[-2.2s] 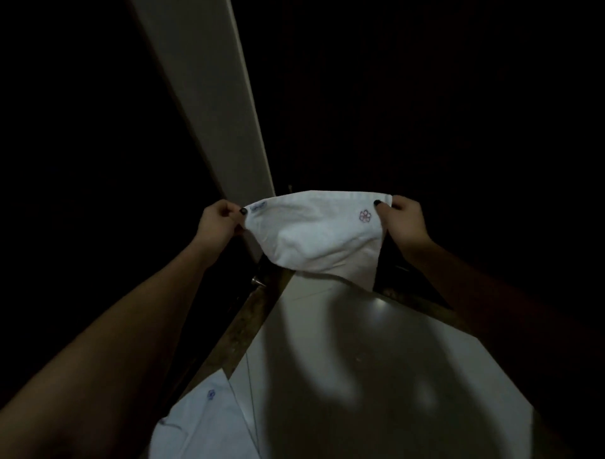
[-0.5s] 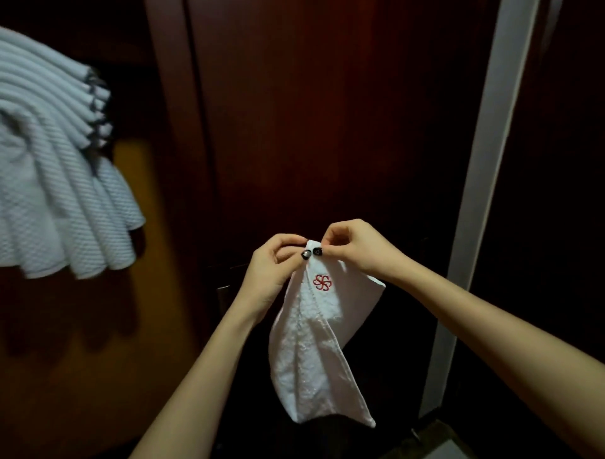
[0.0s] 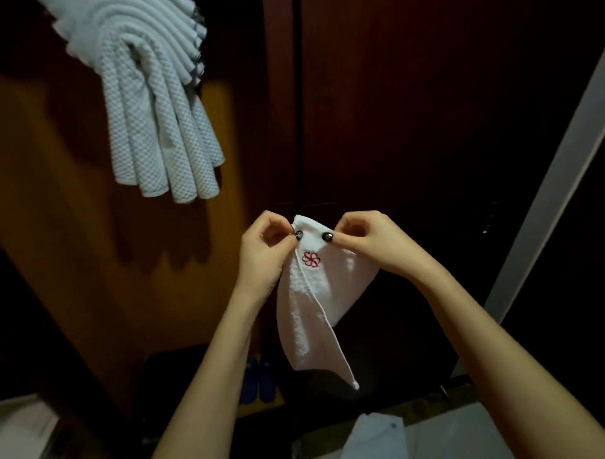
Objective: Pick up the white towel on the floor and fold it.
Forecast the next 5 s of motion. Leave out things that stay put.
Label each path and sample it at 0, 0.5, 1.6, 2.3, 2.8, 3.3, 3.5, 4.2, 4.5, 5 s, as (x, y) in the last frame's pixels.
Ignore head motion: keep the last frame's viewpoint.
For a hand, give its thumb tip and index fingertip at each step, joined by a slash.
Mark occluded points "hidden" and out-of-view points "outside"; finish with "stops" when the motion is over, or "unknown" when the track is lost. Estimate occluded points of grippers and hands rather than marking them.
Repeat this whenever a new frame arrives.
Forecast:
white towel with red flower: (317, 298) (287, 315) (305, 296) (283, 289) (284, 296) (316, 323) (315, 318) (316, 326) (318, 334) (309, 332)
left hand: (295, 239)/(291, 233) (225, 285)/(232, 280) (308, 240)/(309, 244) (250, 226)/(252, 231) (296, 239)/(296, 244) (279, 264)/(282, 265) (289, 259)/(288, 261) (315, 257)/(306, 258) (313, 262)/(300, 263) (296, 263)/(283, 261)
right hand: (322, 233)/(336, 244) (289, 254)/(296, 247) (345, 254)/(339, 262) (339, 326)/(336, 311) (315, 253)/(312, 241) (310, 254)/(310, 262) (323, 255)/(322, 263) (324, 255)/(323, 253) (313, 256)/(315, 258) (299, 255)/(306, 258)

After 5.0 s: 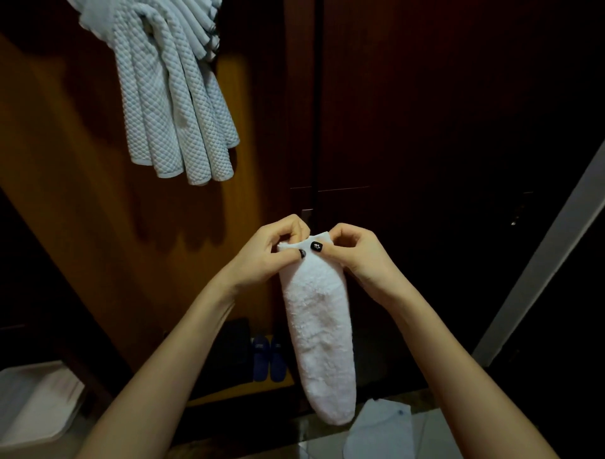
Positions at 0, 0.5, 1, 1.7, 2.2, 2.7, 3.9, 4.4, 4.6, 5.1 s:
white towel with red flower: (319, 326) (312, 309) (327, 283) (327, 240) (332, 246) (319, 246) (305, 239) (325, 246) (329, 252) (321, 266)
left hand: (308, 254)/(294, 252) (304, 236)/(295, 235) (312, 235)/(322, 219) (312, 178)/(316, 164) (313, 192)/(319, 175) (303, 172)/(301, 147) (258, 164)/(268, 155) (256, 205)/(257, 188) unknown
right hand: (311, 246)/(319, 249) (315, 235)/(322, 231) (329, 191)/(325, 176) (336, 225)/(331, 230) (338, 232)/(356, 257) (335, 254)/(342, 280) (360, 272)/(370, 299) (392, 240)/(395, 248) (396, 242)/(403, 245) (375, 268)/(382, 268)

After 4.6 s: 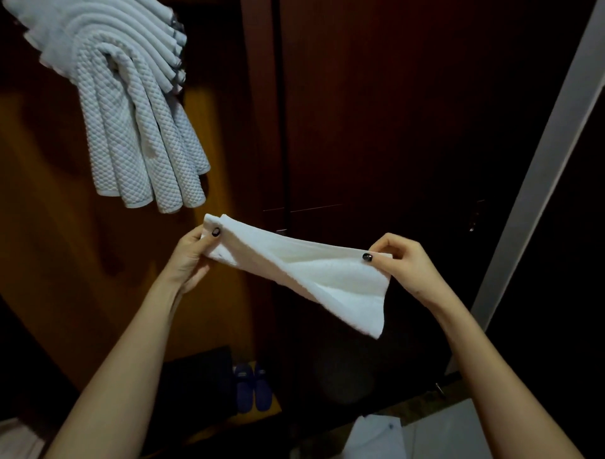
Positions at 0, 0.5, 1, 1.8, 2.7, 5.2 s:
white towel with red flower: (302, 270) (297, 284) (278, 281) (279, 236) (288, 250) outside
right hand: (364, 255)/(370, 258) (347, 282)/(353, 282) (324, 298)/(325, 307) (269, 298)/(281, 308) (360, 260)/(356, 262) outside

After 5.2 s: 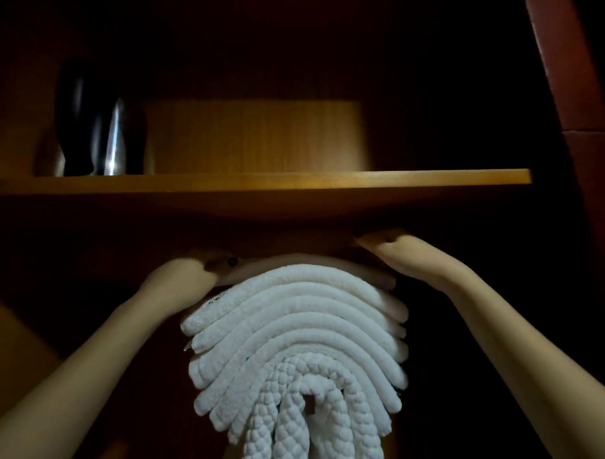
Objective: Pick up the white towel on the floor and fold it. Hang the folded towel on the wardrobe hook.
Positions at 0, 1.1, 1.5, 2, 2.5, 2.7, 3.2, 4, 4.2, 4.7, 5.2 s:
white towel with red flower: (304, 260) (302, 303) hidden hidden hidden hidden hidden hidden hidden hidden hidden
left hand: (227, 261)/(230, 256) outside/(430, 436) unknown
right hand: (353, 235)/(347, 244) outside unknown

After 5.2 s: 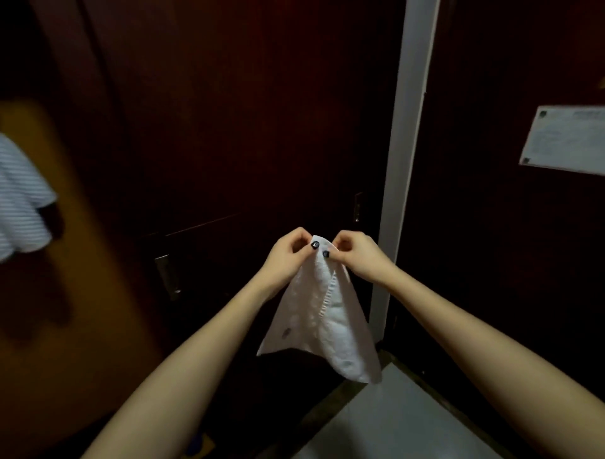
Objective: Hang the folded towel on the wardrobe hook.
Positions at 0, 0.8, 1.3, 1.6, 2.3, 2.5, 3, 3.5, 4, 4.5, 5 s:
white towel with blue flower: (321, 312) (181, 376) outside outside outside outside outside outside outside outside outside
left hand: (316, 243)/(313, 249) (76, 335)/(69, 328) (98, 401)/(89, 385) (110, 415)/(123, 396) (75, 456)/(98, 441) outside (95, 455)/(101, 446) (135, 458)/outside outside/(145, 448) outside/(173, 450) (190, 450)/(192, 433)
right hand: (326, 252)/(333, 254) (215, 315)/(201, 298) (148, 387)/(157, 398) (150, 408)/(170, 419) (196, 404)/(212, 402) (196, 414)/(223, 409) (207, 397)/(215, 395) (217, 392)/(201, 387) (210, 458)/(191, 456) (190, 446)/(193, 444) (194, 443)/(201, 437)

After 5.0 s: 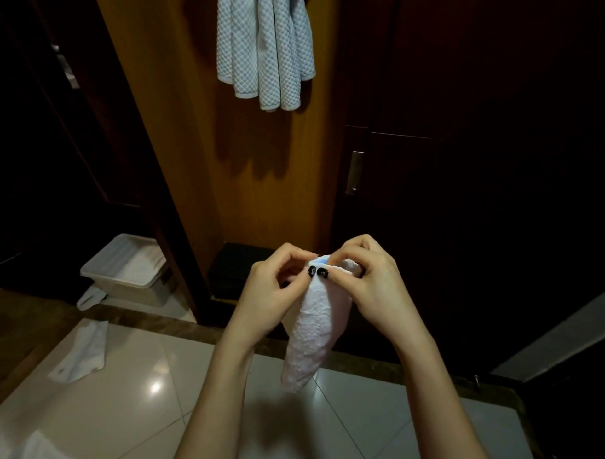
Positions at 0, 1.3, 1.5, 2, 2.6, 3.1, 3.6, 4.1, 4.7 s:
white towel with blue flower: (314, 324) (354, 208) (366, 192) (406, 213) (408, 224) (395, 218) (397, 208) (398, 217) (401, 218)
left hand: (316, 266)/(322, 257) (339, 209)/(336, 207) (334, 171)/(324, 153) (394, 190)/(393, 207) (387, 217)/(393, 218) (366, 228)/(380, 224) (383, 234)/(364, 243) (361, 258)/(359, 256) (344, 257)/(354, 284)
right hand: (319, 268)/(324, 269) (373, 120)/(396, 130) (387, 85)/(409, 95) (428, 77)/(440, 91) (473, 94)/(475, 114) (447, 108)/(464, 120) (435, 100)/(452, 117) (450, 119)/(464, 135) (449, 109)/(465, 127)

